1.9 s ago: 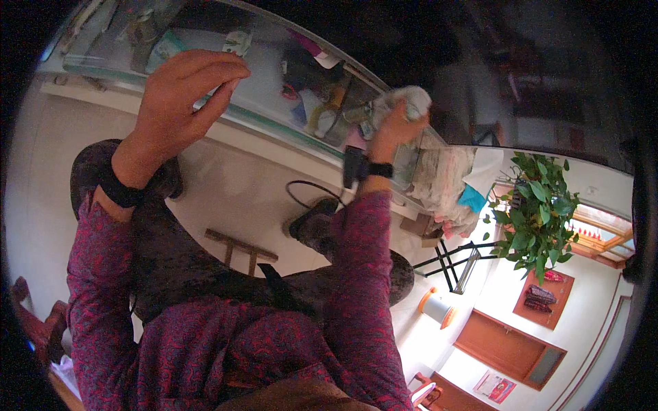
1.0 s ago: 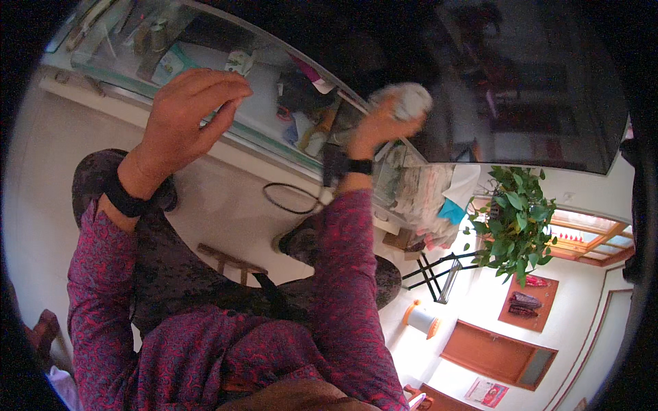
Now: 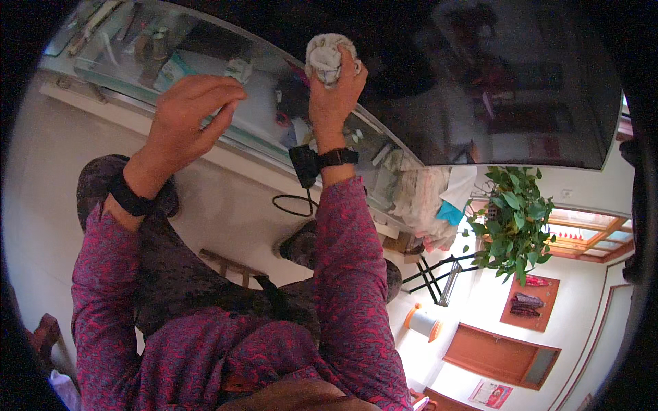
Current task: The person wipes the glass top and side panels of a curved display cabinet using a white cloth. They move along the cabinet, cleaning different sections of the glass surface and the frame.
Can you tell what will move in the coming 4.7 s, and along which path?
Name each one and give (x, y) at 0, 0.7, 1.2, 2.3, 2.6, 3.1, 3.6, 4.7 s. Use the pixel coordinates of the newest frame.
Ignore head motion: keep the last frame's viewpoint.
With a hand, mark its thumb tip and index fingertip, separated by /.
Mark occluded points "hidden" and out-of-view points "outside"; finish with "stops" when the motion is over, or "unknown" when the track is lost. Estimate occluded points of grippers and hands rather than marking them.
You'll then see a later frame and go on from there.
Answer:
crumpled white cloth: (329, 57) (375, 37) (538, 105) (358, 53) (373, 92) (452, 115) (518, 147) (425, 168)
left hand: (231, 103)/(241, 92) (220, 105)/(230, 94) (213, 106)/(223, 92) (210, 103)/(218, 90) (209, 103)/(222, 88) (224, 106)/(239, 94) (231, 106)/(245, 95) (236, 113)/(250, 101)
right hand: (312, 72)/(345, 50) (347, 52)/(389, 32) (532, 89)/(559, 118) (346, 74)/(366, 44) (363, 111)/(389, 84) (433, 121)/(463, 117) (504, 140)/(529, 156) (425, 166)/(434, 166)

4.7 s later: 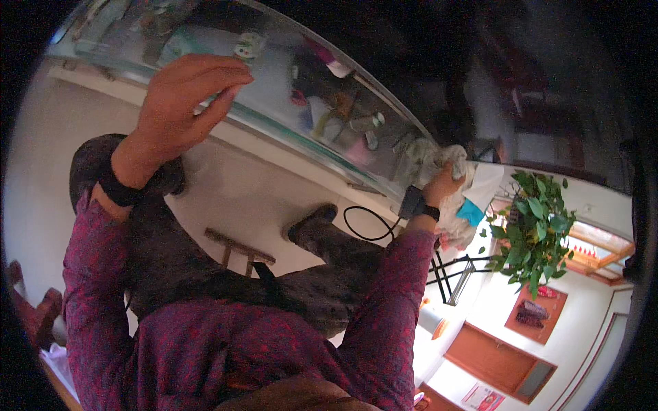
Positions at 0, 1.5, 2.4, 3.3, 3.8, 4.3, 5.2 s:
crumpled white cloth: (449, 161) (251, 15) outside (463, 7) (340, 55) (512, 63) outside
left hand: (228, 88)/(244, 75) (191, 90)/(194, 67) (189, 93)/(193, 66) (192, 82)/(203, 59) (197, 82)/(208, 62) (201, 85)/(213, 64) (197, 82)/(203, 60)
right hand: (449, 159)/(459, 161) (259, 38)/(251, 4) outside (443, 14)/(488, 10) (339, 79)/(346, 42) (493, 51)/(537, 74) outside

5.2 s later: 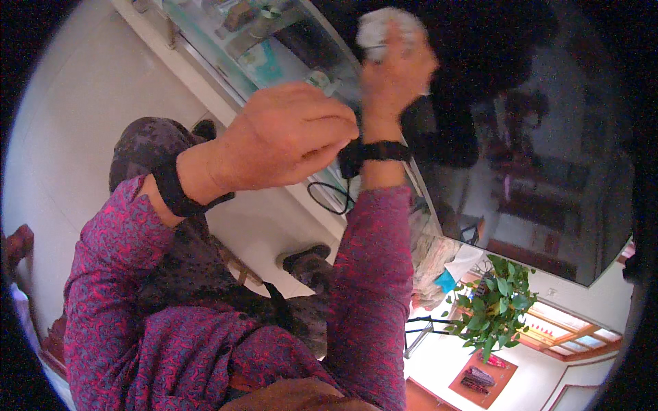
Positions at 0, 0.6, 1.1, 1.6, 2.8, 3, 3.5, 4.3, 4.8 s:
crumpled white cloth: (387, 34) (440, 213) (439, 236) (417, 218) (368, 215) (372, 200) (364, 219) (389, 199) (328, 97)
left hand: (330, 142)/(349, 131) (331, 140)/(344, 132) (355, 162)/(365, 158) (330, 155)/(339, 149) (351, 214)/(380, 208) (361, 210)/(385, 195) (356, 228)/(387, 217) (379, 209)/(402, 199) (314, 113)/(337, 90)
right hand: (381, 44)/(394, 18) (430, 220)/(451, 207) (436, 238)/(450, 240) (411, 221)/(432, 216) (364, 219)/(393, 209) (380, 216)/(368, 206) (372, 218)/(370, 203) (407, 257)/(427, 240) (424, 268)/(435, 253)

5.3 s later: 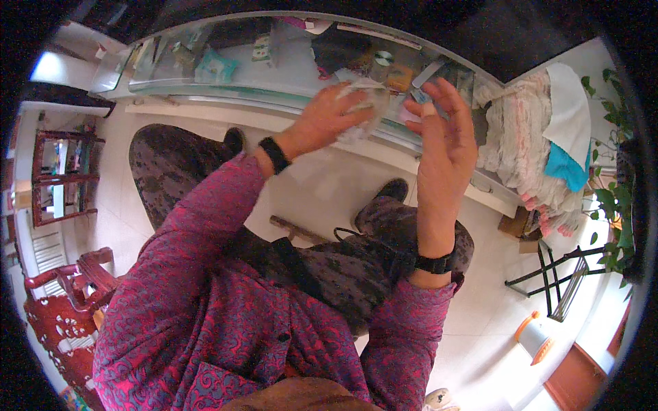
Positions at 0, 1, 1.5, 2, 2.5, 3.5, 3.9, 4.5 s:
crumpled white cloth: (362, 108) (407, 127) (365, 55) (318, 54) (380, 110) (473, 145) (427, 134) (268, 84)
left hand: (342, 123)/(370, 111) (388, 134)/(415, 129) (359, 65)/(372, 42) (314, 71)/(322, 43) (365, 123)/(392, 111) (458, 146)/(474, 140) (413, 141)/(436, 142) (261, 99)/(273, 75)
right hand: (423, 106)/(440, 79) (474, 122)/(481, 96) (471, 126)/(483, 101) (484, 128)/(490, 106) (513, 149)/(518, 126) (522, 151)/(525, 135) (517, 149)/(521, 133) (510, 139)/(511, 124)

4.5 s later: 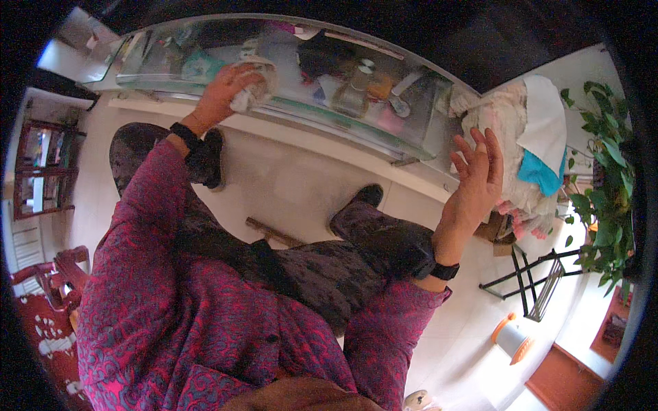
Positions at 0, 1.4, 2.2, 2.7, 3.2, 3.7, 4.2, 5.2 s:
crumpled white cloth: (253, 85) (211, 32) (162, 67) (307, 107) (242, 112) (260, 125) (259, 108) (322, 93)
left hand: (245, 100)/(259, 76) (213, 42)/(211, 25) (168, 75)/(157, 59) (291, 128)/(310, 113) (242, 126)/(247, 94) (258, 140)/(264, 89) (257, 143)/(226, 71) (266, 196)/(276, 187)
right hand: (483, 144)/(485, 130) (433, 96)/(439, 85) (407, 91)/(415, 78) (396, 84)/(405, 72) (302, 86)/(312, 73) (231, 146)/(260, 84) (289, 82)/(272, 78) (332, 76)/(341, 66)

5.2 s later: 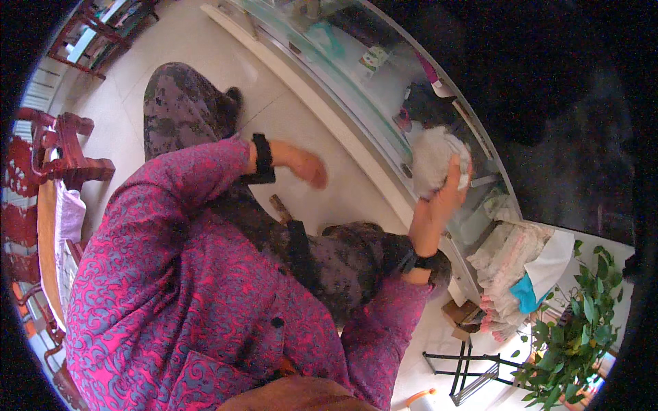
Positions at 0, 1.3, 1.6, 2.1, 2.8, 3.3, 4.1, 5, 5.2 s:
crumpled white cloth: (439, 159) (395, 84) (391, 85) (380, 35) (394, 49) (342, 11) (355, 27) (306, 41) (298, 10)
left hand: (315, 192)/(324, 188) (243, 136)/(255, 126) (247, 100)/(257, 88) (235, 94)/(239, 90) (235, 95)/(238, 91) (237, 100)/(243, 92) (239, 96)/(242, 93) stops
right hand: (459, 158)/(462, 148) (394, 80)/(427, 80) (376, 91)/(412, 78) (367, 39)/(394, 27) (380, 55)/(409, 44) (338, 22)/(353, 4) (351, 42)/(364, 16) (306, 60)/(307, 30) (296, 25)/outside

